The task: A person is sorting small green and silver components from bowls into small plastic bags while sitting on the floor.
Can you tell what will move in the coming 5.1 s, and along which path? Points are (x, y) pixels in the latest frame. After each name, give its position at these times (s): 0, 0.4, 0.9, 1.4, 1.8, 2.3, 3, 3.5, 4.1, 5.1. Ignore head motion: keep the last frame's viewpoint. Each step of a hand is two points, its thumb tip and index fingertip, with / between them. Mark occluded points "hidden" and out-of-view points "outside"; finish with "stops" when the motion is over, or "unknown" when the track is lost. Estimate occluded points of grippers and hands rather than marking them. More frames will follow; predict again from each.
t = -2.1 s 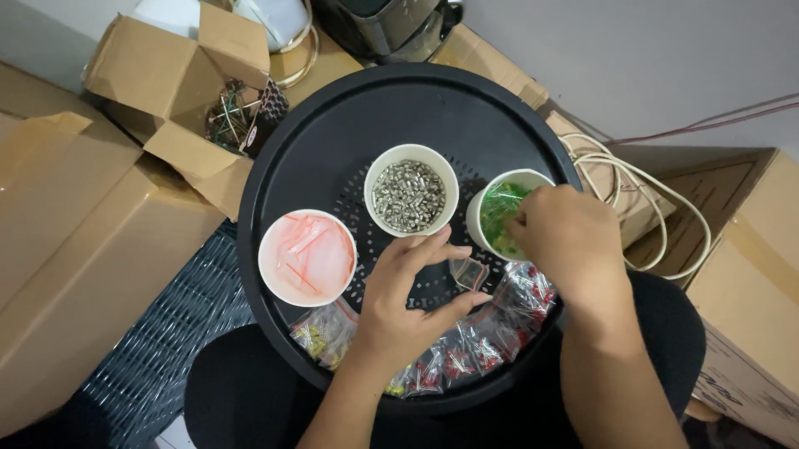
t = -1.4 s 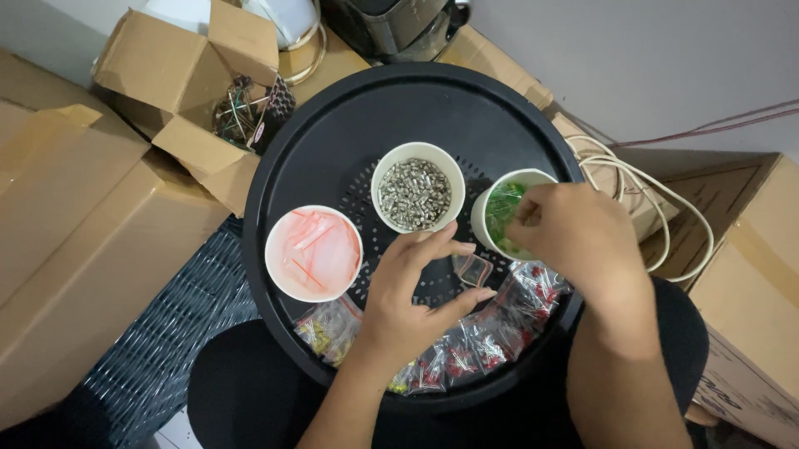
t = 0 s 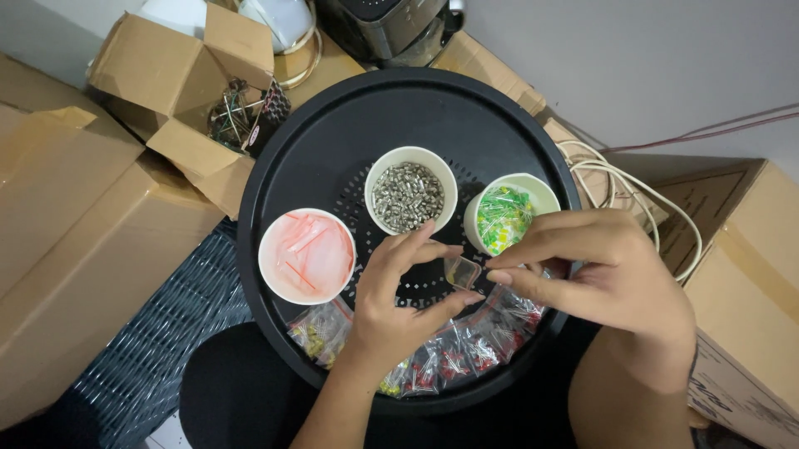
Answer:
left hand: (474, 297)/(431, 222) (478, 294)/(440, 223) (481, 295)/(445, 221) (482, 296)/(444, 222) (480, 296)/(445, 223) (480, 296)/(445, 223) (481, 297)/(447, 223) (480, 295)/(447, 223) (482, 295)/(448, 223) (480, 295)/(452, 228)
right hand: (507, 284)/(500, 273) (526, 217)/(520, 198) (511, 229)/(515, 214) (510, 222)/(515, 217) (518, 219)/(514, 201) (523, 219)/(507, 195) (520, 215)/(509, 194) (522, 218)/(515, 194) (521, 213)/(512, 193) (524, 215)/(521, 199)

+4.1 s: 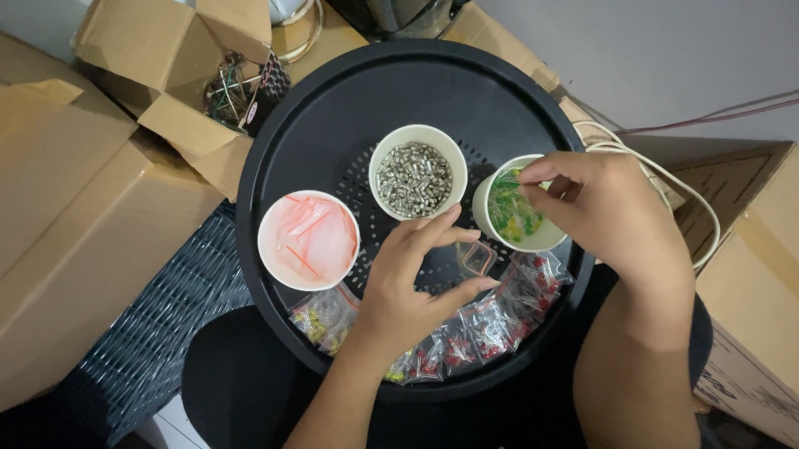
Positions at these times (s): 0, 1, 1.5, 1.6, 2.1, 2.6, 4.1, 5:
right hand: (533, 196)/(524, 175) (536, 198)/(533, 180) (538, 219)/(534, 208) (538, 226)/(536, 209) (528, 239)/(532, 215) (533, 231)/(529, 210) (518, 285)/(552, 272) (545, 199)/(562, 193)

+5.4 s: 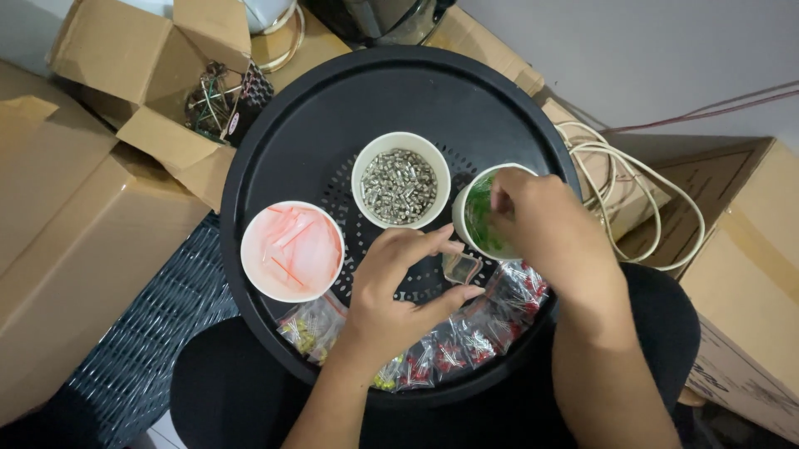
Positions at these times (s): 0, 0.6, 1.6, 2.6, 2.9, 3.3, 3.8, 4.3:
right hand: (498, 223)/(502, 215) (501, 235)/(502, 215) (509, 237)/(502, 220) (509, 225)/(500, 204) (499, 216)/(491, 202) (520, 233)/(515, 208) (509, 283)/(517, 261) (489, 278)/(491, 250)

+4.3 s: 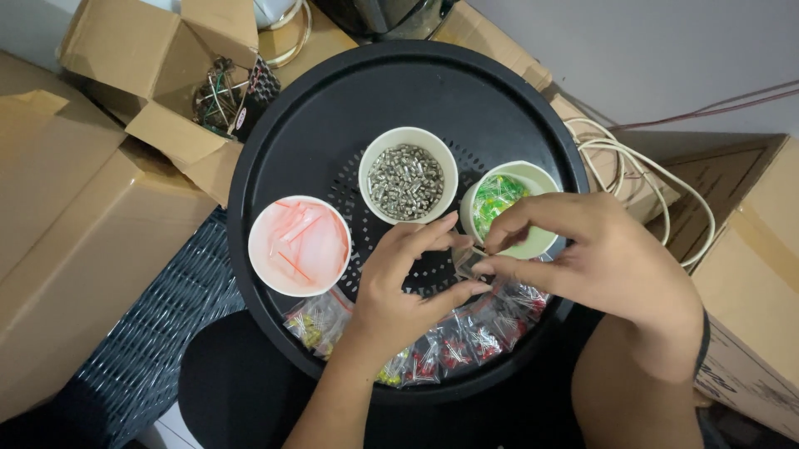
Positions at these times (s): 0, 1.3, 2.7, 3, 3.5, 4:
right hand: (494, 274)/(497, 246) (509, 243)/(506, 214) (500, 266)/(486, 249) (533, 237)/(514, 216) (516, 228)/(515, 218) (517, 229)/(505, 195)

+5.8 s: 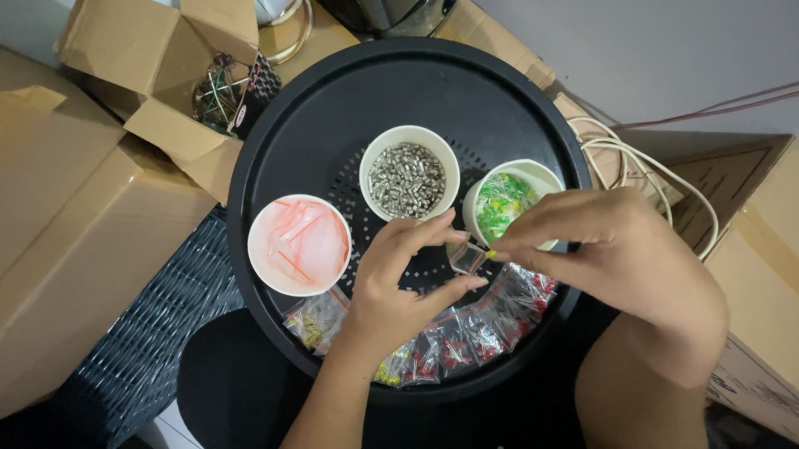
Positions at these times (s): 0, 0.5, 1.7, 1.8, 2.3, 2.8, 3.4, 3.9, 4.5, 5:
small clear zip bag: (467, 258) (464, 259) (442, 219) (441, 219) (449, 215) (444, 214) (445, 218) (440, 220) (461, 285) (463, 304)
left hand: (479, 281)/(449, 212) (480, 284)/(449, 210) (443, 261)/(419, 203) (442, 259)/(416, 203) (442, 263)/(416, 196) (443, 259)/(414, 196) (431, 252)/(411, 194) (441, 254)/(417, 195) (439, 356)/(461, 269) (475, 347)/(476, 274)
right hand: (514, 266)/(502, 253) (495, 280)/(481, 256) (475, 251)/(460, 240) (471, 253)/(455, 237) (481, 245)/(474, 241) (475, 248)/(468, 244) (472, 249)/(467, 244) (471, 258)/(467, 258) (499, 284)/(486, 295) (493, 306)/(472, 304)

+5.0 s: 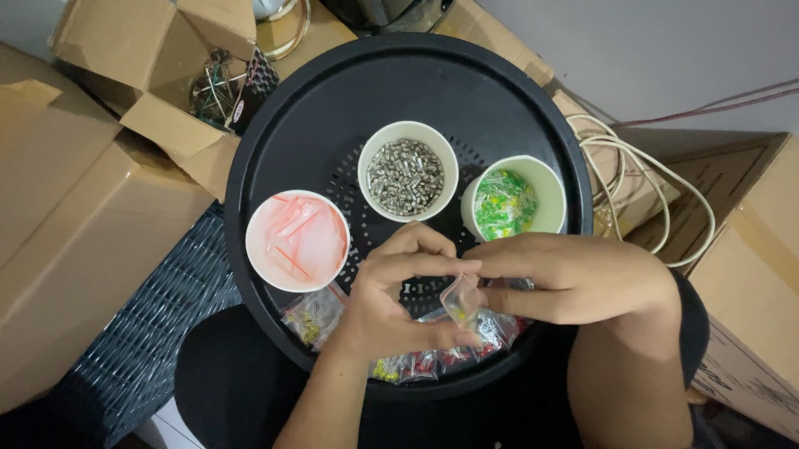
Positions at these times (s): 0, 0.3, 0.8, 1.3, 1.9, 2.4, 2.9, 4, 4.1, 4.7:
small clear zip bag: (461, 301) (461, 289) (470, 294) (470, 291) (463, 283) (462, 279) (465, 276) stops
left hand: (473, 344)/(474, 270) (470, 316)/(471, 261) (474, 313)/(484, 267) (475, 315)/(482, 262) (470, 307)/(472, 252) (471, 304)/(469, 250) (475, 300)/(470, 245) (477, 306)/(475, 251) (477, 306)/(475, 252) (479, 300)/(472, 246)
right hand: (490, 303)/(469, 301) (524, 201)/(514, 186) (501, 206)/(503, 197) (495, 212)/(495, 206) (532, 261)/(524, 246) (485, 301)/(460, 286) (511, 265)/(502, 260) (518, 207)/(508, 199) (519, 216)/(505, 199) (545, 217)/(533, 178)

